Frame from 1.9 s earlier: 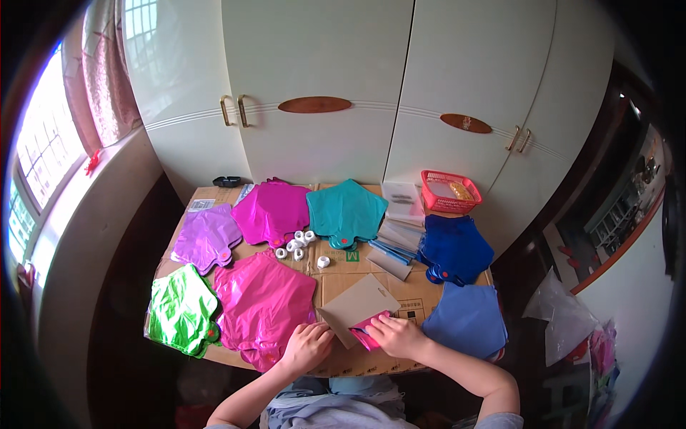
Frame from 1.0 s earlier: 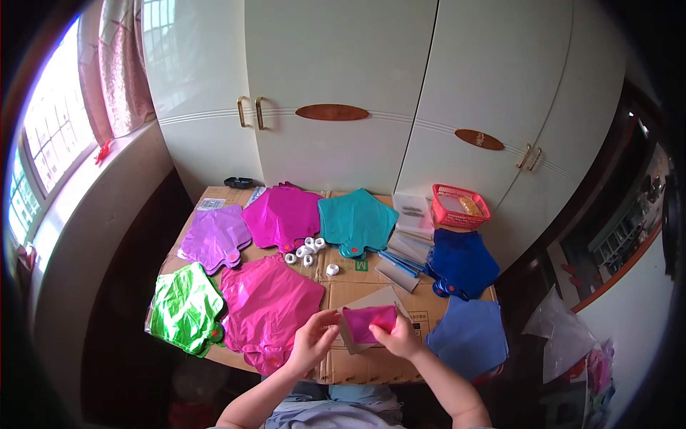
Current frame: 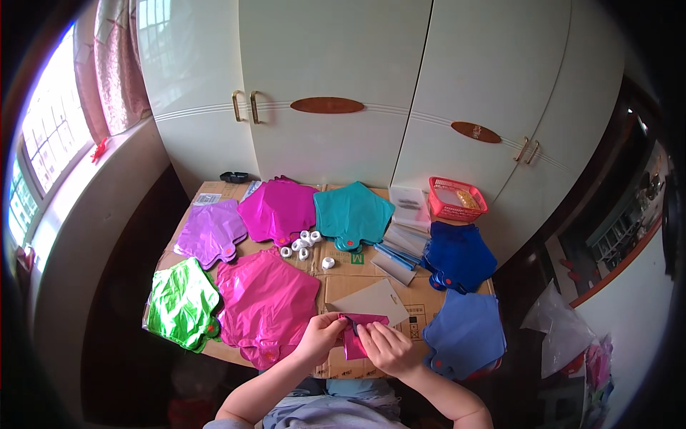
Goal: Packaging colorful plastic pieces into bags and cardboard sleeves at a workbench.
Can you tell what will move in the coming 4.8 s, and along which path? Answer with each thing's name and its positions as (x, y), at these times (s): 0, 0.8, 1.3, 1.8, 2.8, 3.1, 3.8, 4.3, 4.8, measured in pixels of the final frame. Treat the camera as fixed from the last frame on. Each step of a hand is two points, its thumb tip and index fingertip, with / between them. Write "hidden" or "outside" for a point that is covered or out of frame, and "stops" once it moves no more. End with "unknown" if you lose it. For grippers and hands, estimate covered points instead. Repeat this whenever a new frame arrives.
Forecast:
left hand: (344, 319)/(353, 318) (342, 324)/(349, 328) (342, 324)/(350, 322) (339, 325)/(348, 319) (336, 322)/(344, 318) (348, 322)/(358, 327) (345, 321)/(355, 326) (350, 333)/(353, 330) (347, 318)/(353, 320)
right hand: (370, 336)/(362, 326) (378, 327)/(375, 316) (380, 328)/(379, 324) (384, 332)/(380, 323) (395, 332)/(384, 334) (395, 332)/(383, 335) (383, 330)/(374, 328) (387, 323)/(379, 320) (384, 326)/(378, 323)

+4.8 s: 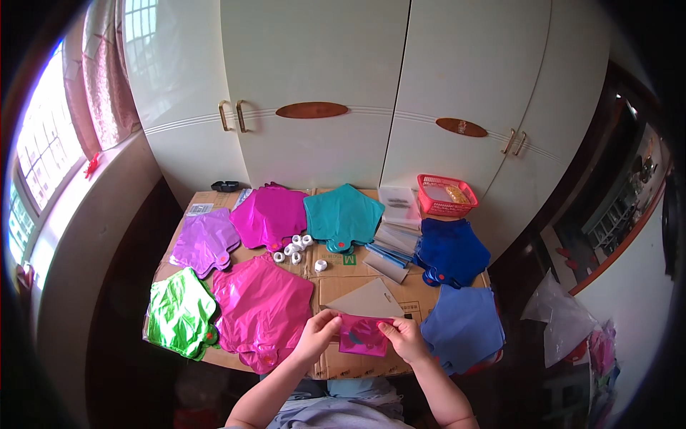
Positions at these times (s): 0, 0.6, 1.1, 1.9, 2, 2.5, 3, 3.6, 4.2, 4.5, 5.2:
folded pink foil balloon bundle: (364, 335) (363, 332) (359, 311) (350, 312) (349, 314) (347, 315) (354, 315) (349, 319) (350, 319) (356, 323) (356, 323)
cardboard sleeve with blue flap: (364, 302) (364, 302) (359, 307) (355, 306) (354, 307) (357, 305) (356, 307) (356, 305) (358, 305) (356, 315) (356, 316)
left hand: (341, 319)/(347, 320) (338, 316)/(345, 312) (328, 335)/(330, 326) (336, 345)/(344, 327) (337, 347)/(343, 327) (343, 356)/(353, 333) (343, 358)/(353, 332) (344, 361)/(353, 331) (346, 364)/(352, 333) (359, 374)/(361, 341) (366, 376)/(366, 340)
right hand: (379, 324)/(373, 322) (378, 326)/(373, 320) (368, 327)/(364, 321) (359, 318)/(351, 307) (354, 312)/(346, 298) (348, 319)/(341, 301) (357, 304)/(348, 290) (346, 319)/(335, 300) (339, 316)/(333, 296) (327, 296)/(323, 280) (322, 278)/(327, 269)

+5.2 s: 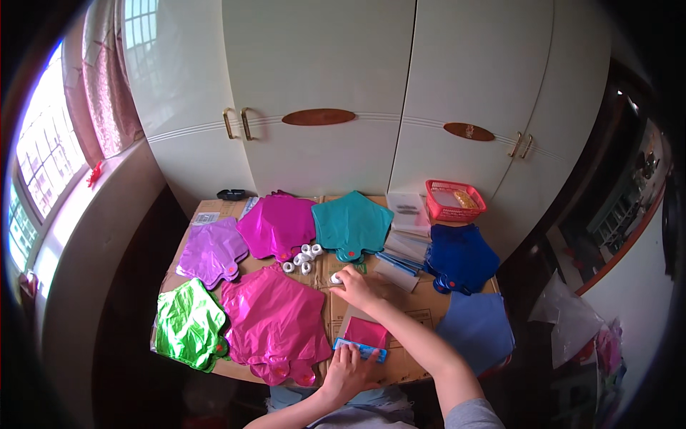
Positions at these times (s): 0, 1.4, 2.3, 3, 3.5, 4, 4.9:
left hand: (377, 385)/(377, 349) (375, 380)/(377, 350) (356, 365)/(377, 349) (357, 366)/(376, 347) (359, 361)/(369, 347) stops
right hand: (331, 288)/(336, 278) (363, 325)/(362, 327) (361, 324)/(359, 326) (342, 317)/(328, 304) (343, 319)/(328, 305) (405, 229)/(404, 216) (406, 242)/(406, 235)

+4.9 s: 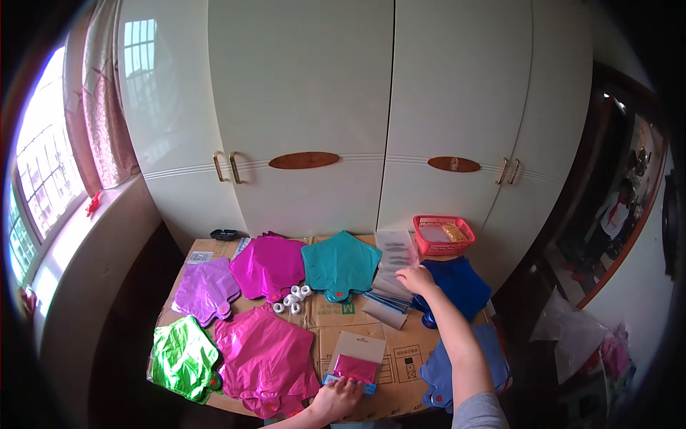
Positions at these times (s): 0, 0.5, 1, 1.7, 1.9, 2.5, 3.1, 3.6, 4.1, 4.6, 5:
folded pink foil balloon bundle: (356, 369) (355, 369) (354, 369) (350, 372) (351, 379) (358, 391) (351, 395) (352, 392) (353, 388) (362, 378) (360, 372)
cardboard sleeve with blue flap: (357, 360) (357, 361) (355, 360) (355, 363) (356, 371) (362, 383) (354, 387) (357, 383) (360, 380) (365, 370) (363, 366)
clear plastic bag: (397, 261) (399, 262) (404, 258) (413, 345) (408, 351) (403, 347) (377, 354) (373, 358) (370, 362) (369, 359) (366, 355)
left hand: (353, 397)/(358, 382) (355, 394)/(356, 390) (353, 395)/(358, 386) (344, 398)/(353, 385) (346, 404)/(351, 393) (342, 413)/(353, 406) (338, 417)/(351, 410) unknown
right hand: (397, 279)/(398, 273) (400, 272)/(409, 273) (420, 259)/(419, 261) (395, 369)/(401, 356) (397, 367)/(399, 361) (384, 366)/(387, 366) (361, 382)/(366, 381) (363, 378)/(366, 377) (357, 373)/(358, 374) (393, 374)/(401, 361) (371, 393)/(365, 380)

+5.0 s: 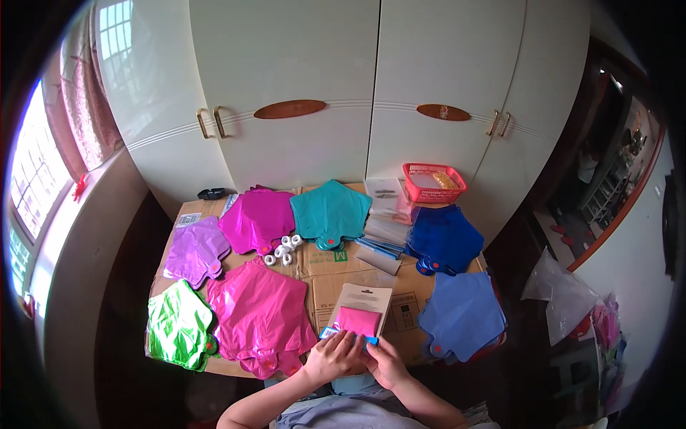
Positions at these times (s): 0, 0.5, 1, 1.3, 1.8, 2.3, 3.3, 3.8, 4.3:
folded pink foil balloon bundle: (357, 322) (356, 318) (352, 315) (352, 316) (349, 319) (347, 314) (347, 314) (336, 335) (335, 339)
cardboard sleeve with blue flap: (359, 314) (358, 306) (352, 303) (351, 302) (347, 305) (344, 301) (352, 300) (345, 326) (344, 330)
clear plastic bag: (361, 302) (358, 297) (353, 294) (352, 294) (347, 298) (344, 293) (354, 294) (348, 325) (347, 329)
left hand: (353, 354)/(362, 336) (330, 335)/(325, 323) (324, 330)/(329, 333) (327, 333)/(329, 333) (335, 336)/(337, 333) (332, 333)/(334, 333) (337, 336)/(335, 330) (318, 351)/(318, 343) (314, 353)/(317, 345)
right hand: (369, 343)/(362, 330) (375, 340)/(365, 328) (373, 338)/(365, 331) (372, 335)/(366, 332) (371, 337)/(366, 335) (369, 333)/(365, 333) (351, 346)/(369, 335) (387, 305)/(381, 303) (388, 312)/(382, 310)

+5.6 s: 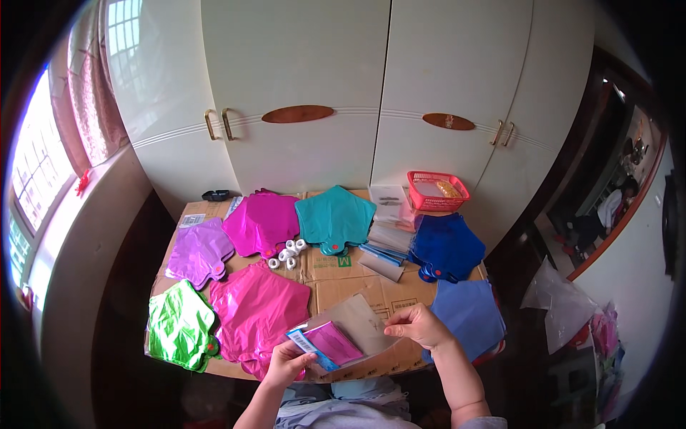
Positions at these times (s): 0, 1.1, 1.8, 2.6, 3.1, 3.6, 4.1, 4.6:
folded pink foil balloon bundle: (333, 343) (342, 341) (337, 354) (346, 326) (351, 329) (351, 329) (348, 314) (350, 312)
cardboard sleeve with blue flap: (343, 335) (347, 331) (350, 345) (352, 317) (353, 320) (353, 321) (347, 308) (350, 306)
clear plastic bag: (346, 334) (348, 331) (351, 345) (352, 317) (353, 320) (353, 321) (347, 308) (350, 306)
left hand: (313, 354)/(314, 349) (321, 358)/(321, 351) (316, 361)/(318, 354) (327, 346)/(322, 345) (331, 358)/(340, 343) (334, 358)/(340, 346) (342, 348)/(346, 337) (340, 341)/(344, 332)
right hand: (385, 330)/(382, 327) (383, 311)/(391, 307) (394, 334)/(386, 330) (388, 307)/(385, 295) (374, 313)/(368, 307) (376, 326)/(371, 321) (394, 254)/(393, 254) (395, 242)/(395, 240)

